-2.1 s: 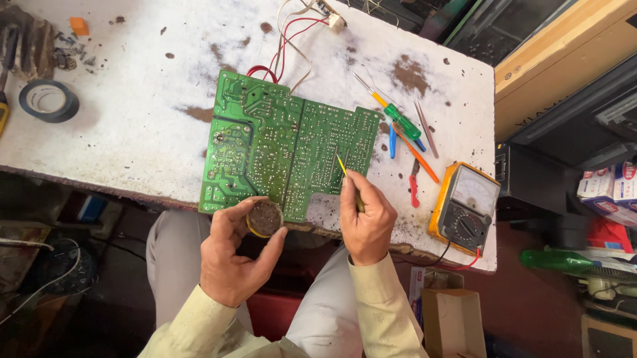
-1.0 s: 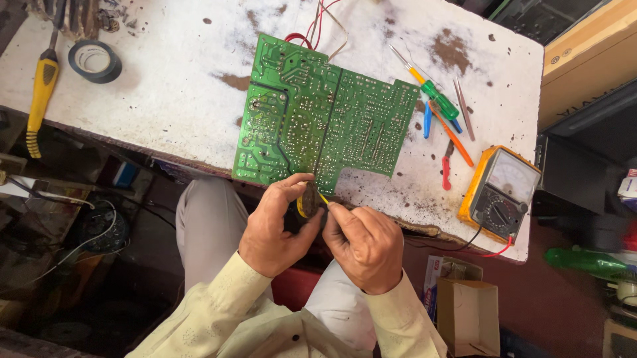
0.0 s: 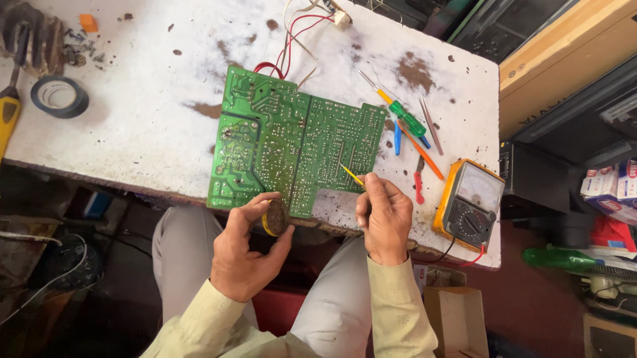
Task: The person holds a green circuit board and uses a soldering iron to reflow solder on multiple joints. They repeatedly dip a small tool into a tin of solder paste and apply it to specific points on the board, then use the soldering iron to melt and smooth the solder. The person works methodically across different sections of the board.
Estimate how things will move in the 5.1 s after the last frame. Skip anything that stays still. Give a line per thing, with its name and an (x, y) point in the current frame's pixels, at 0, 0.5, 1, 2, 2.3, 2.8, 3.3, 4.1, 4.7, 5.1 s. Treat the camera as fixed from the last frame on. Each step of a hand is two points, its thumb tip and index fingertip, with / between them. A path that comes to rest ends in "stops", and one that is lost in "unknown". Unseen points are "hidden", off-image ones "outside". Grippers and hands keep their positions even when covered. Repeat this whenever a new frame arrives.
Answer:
thin yellow applicator tool: (360, 183) (361, 178) (357, 186) (354, 194) (357, 181) (363, 166) (357, 165) (347, 188) (346, 199) (355, 195)
right hand: (372, 178)/(359, 181) (372, 172)/(360, 177) (363, 182)/(356, 183) (358, 192)/(355, 190) (365, 180)/(356, 178) (369, 168)/(363, 164) (359, 166)/(359, 163) (347, 190)/(350, 185) (349, 201)/(348, 196) (361, 199)/(354, 193)

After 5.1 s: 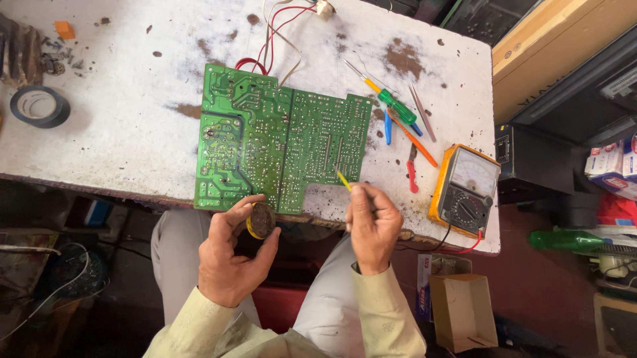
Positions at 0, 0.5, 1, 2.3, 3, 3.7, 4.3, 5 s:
thin yellow applicator tool: (349, 188) (354, 165) (351, 176) (362, 163) (349, 176) (342, 188) (340, 192) (340, 199)
right hand: (355, 192)/(348, 186) (355, 166)/(356, 162) (349, 177)/(354, 173) (367, 161)/(360, 164) (344, 179)/(351, 171) (340, 197)/(345, 182) (336, 202)/(341, 190) (338, 211)/(337, 198)

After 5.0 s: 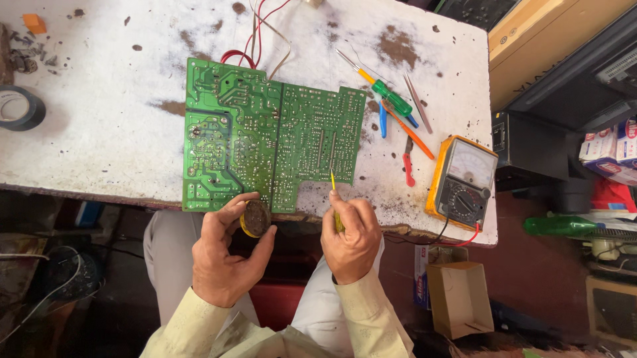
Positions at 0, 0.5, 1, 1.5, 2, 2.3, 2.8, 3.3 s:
thin yellow applicator tool: (335, 194) (340, 193) (339, 195) (341, 183) (341, 181) (343, 181) (337, 176) (305, 230)
right hand: (334, 206)/(333, 193) (337, 201)/(344, 190) (335, 202)/(342, 194) (340, 189)/(340, 189) (337, 188)/(340, 185) (337, 189)/(341, 184) (336, 189)/(340, 177) (311, 237)/(308, 226)

